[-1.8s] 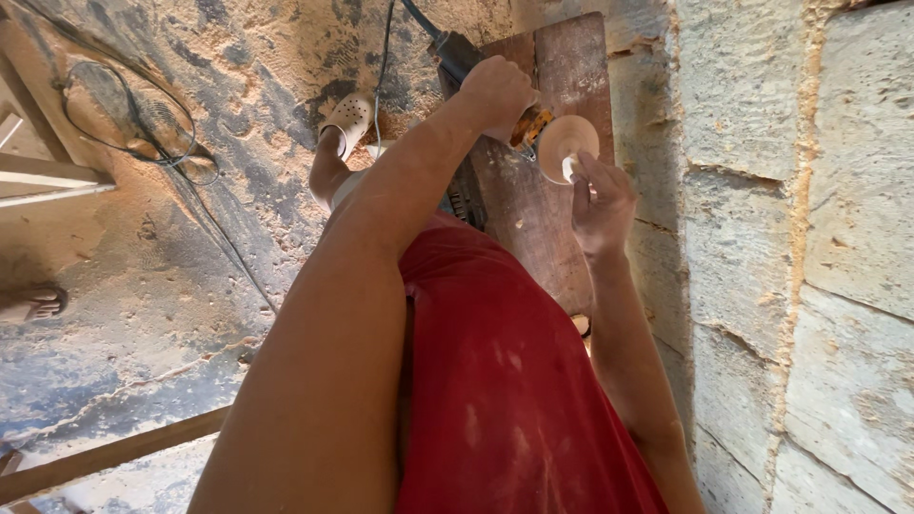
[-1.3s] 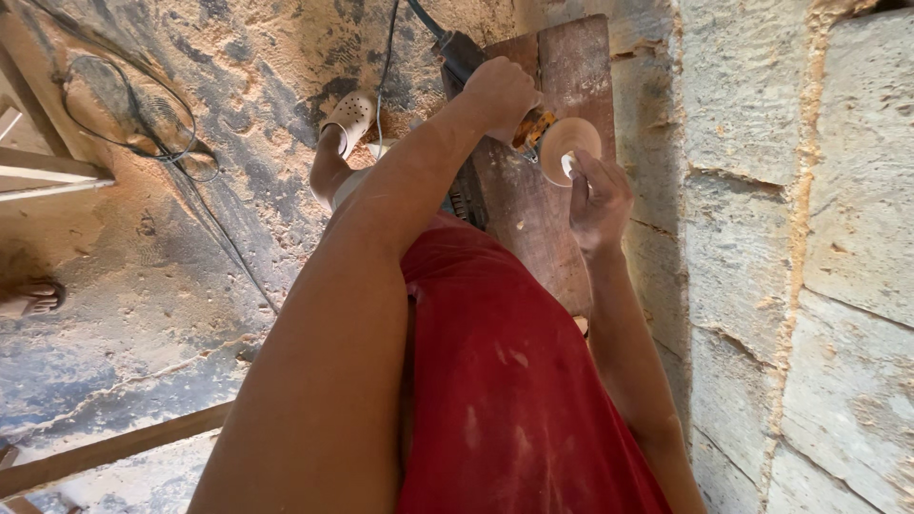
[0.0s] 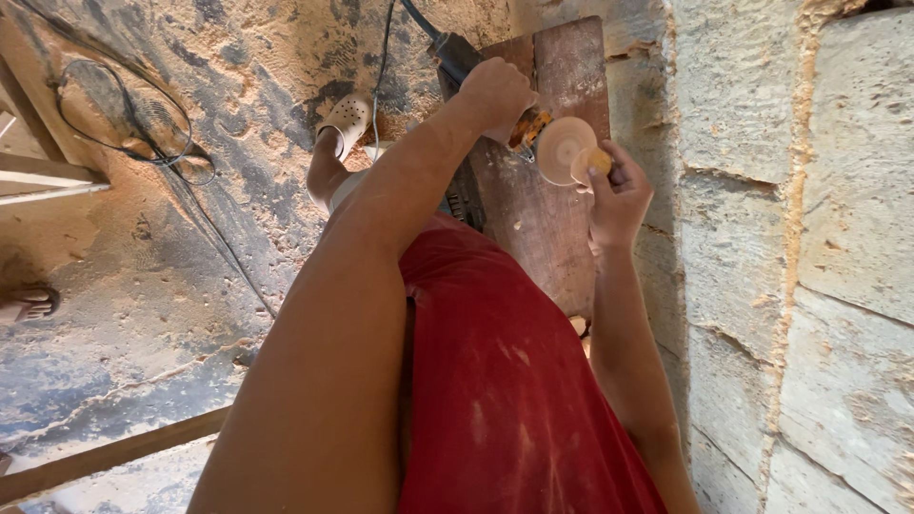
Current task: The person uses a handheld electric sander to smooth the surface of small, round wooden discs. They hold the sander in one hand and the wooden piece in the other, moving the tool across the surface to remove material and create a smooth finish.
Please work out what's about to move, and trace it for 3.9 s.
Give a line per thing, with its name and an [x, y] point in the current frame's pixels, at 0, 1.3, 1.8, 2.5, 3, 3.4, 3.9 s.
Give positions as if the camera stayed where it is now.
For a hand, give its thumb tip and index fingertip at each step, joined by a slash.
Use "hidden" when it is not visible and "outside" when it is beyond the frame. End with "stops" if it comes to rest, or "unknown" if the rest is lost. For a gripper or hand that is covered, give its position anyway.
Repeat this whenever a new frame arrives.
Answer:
small round wooden disc: [591, 166] [556, 161] [562, 153] [568, 172] [562, 166] [555, 159] [572, 157]
right hand: [591, 165]/[603, 144] [562, 159]/[558, 148] [565, 155]/[571, 135] [576, 169]/[573, 160] [569, 166]/[568, 154] [562, 161]/[560, 146] [576, 159]/[585, 135]

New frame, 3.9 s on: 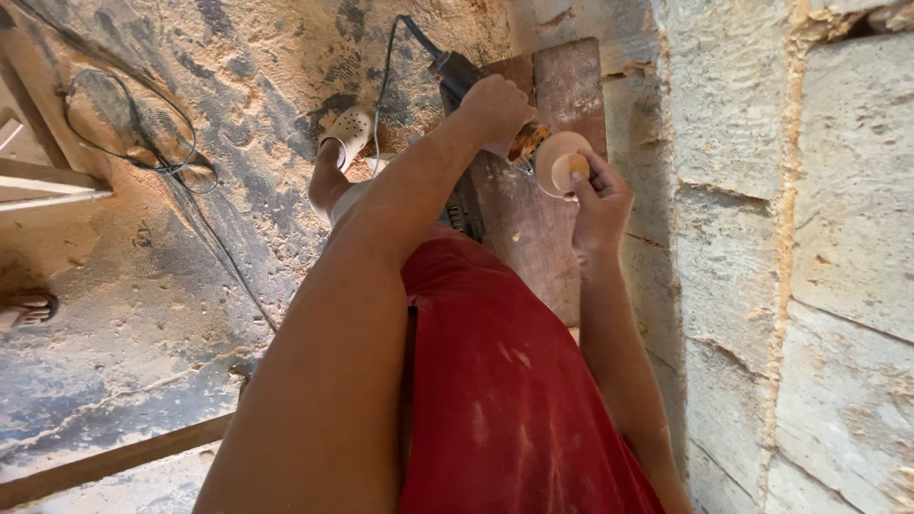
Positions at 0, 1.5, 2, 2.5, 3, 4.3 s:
right hand: [576, 172]/[585, 149] [563, 171]/[557, 160] [556, 168]/[563, 155] [573, 184]/[578, 168] [570, 180]/[566, 172] [592, 176]/[589, 156]

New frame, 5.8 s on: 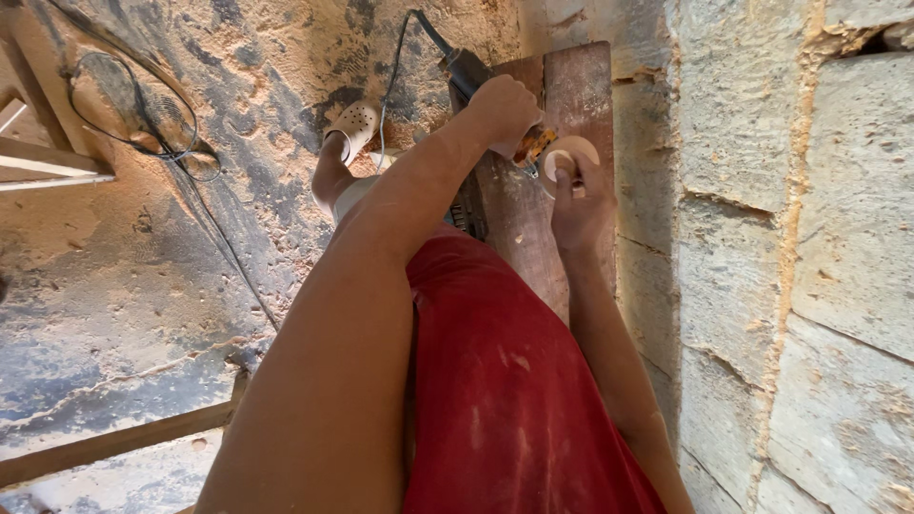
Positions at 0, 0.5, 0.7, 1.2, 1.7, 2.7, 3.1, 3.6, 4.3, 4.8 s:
small round wooden disc: [560, 167] [576, 184] [569, 187] [558, 175] [566, 173] [570, 180] [559, 168] [581, 176] [561, 206] [552, 200]
right hand: [563, 170]/[572, 157] [577, 186]/[584, 168] [575, 186]/[573, 176] [565, 176]/[564, 165] [565, 175]/[574, 160] [575, 181]/[571, 172] [565, 170]/[565, 159] [591, 178]/[589, 159] [562, 207]/[566, 195] [555, 198]/[555, 190]

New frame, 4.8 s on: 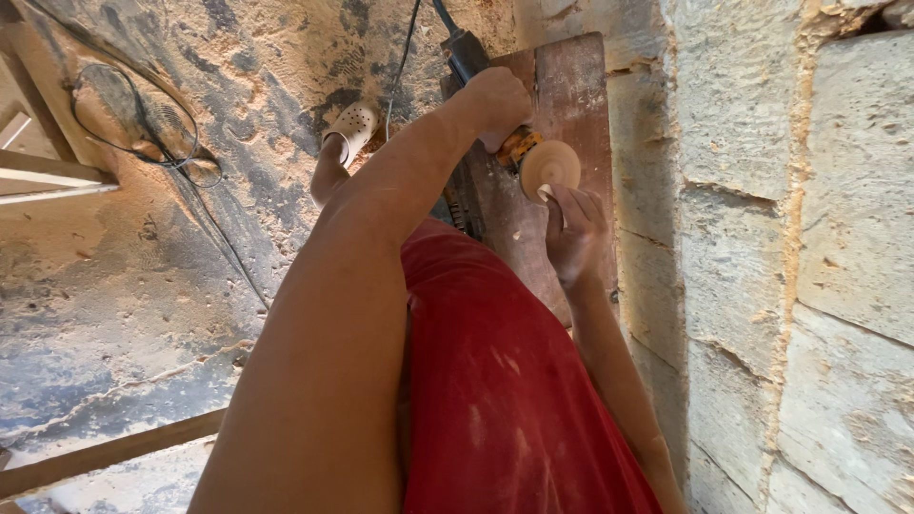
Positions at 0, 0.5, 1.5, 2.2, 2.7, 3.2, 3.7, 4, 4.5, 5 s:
small round wooden disc: [548, 194] [552, 185] [546, 183] [561, 194] [548, 189] [561, 189] [552, 185] [557, 187] [576, 196] [566, 189]
right hand: [551, 191]/[551, 184] [553, 183]/[558, 173] [548, 186]/[553, 176] [561, 191]/[565, 182] [551, 190]/[549, 182] [563, 189]/[570, 175] [556, 185]/[560, 175] [559, 184]/[556, 178] [579, 188]/[578, 178] [566, 185]/[571, 177]

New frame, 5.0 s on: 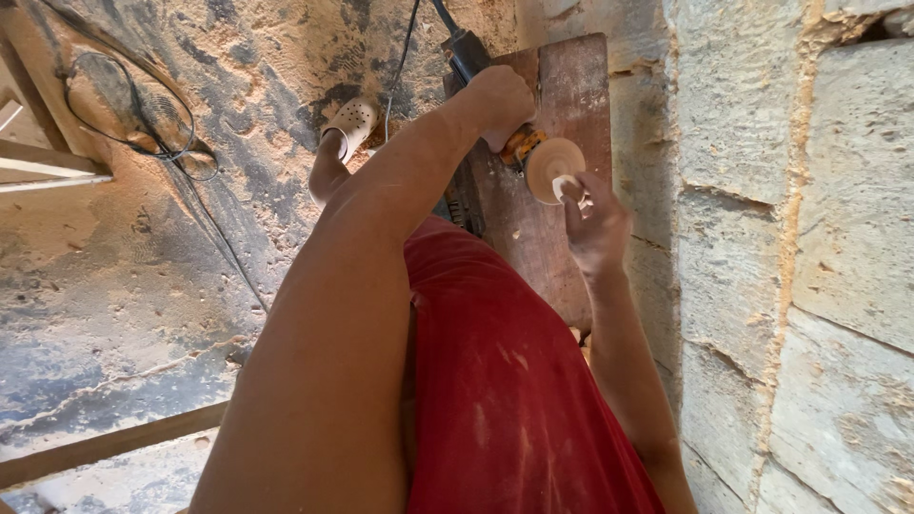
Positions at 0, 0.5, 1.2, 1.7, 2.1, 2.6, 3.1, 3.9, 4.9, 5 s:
right hand: [567, 185]/[573, 176] [564, 191]/[563, 182] [575, 195]/[585, 169] [561, 184]/[566, 170] [557, 184]/[562, 173] [559, 185]/[558, 169] [563, 191]/[553, 176] [563, 185]/[568, 181] [575, 192]/[577, 176] [573, 190]/[575, 176]

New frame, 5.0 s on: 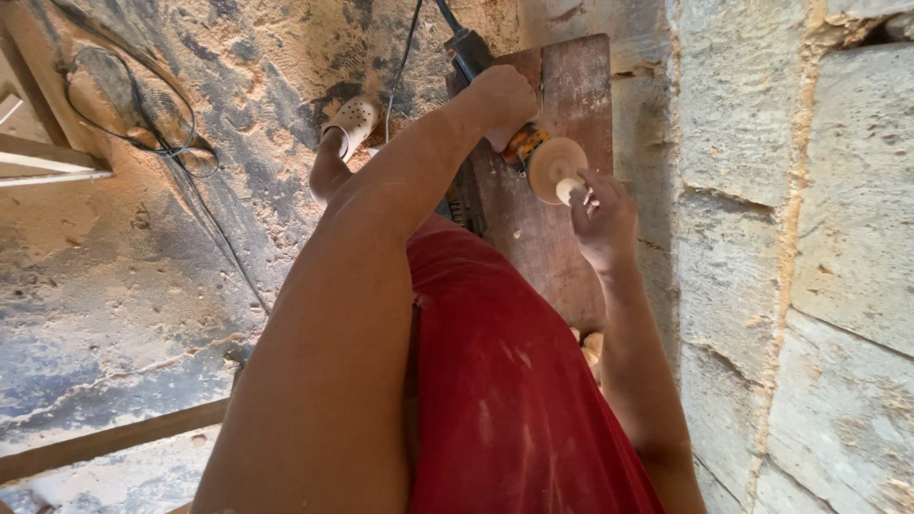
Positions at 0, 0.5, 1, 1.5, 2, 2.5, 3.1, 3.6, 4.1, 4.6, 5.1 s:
right hand: [575, 191]/[577, 177] [565, 190]/[569, 187] [559, 194]/[560, 190] [561, 199]/[560, 191] [577, 194]/[577, 189] [559, 184]/[564, 182] [565, 195]/[569, 188] [566, 199]/[569, 190] [572, 194]/[572, 187] stops

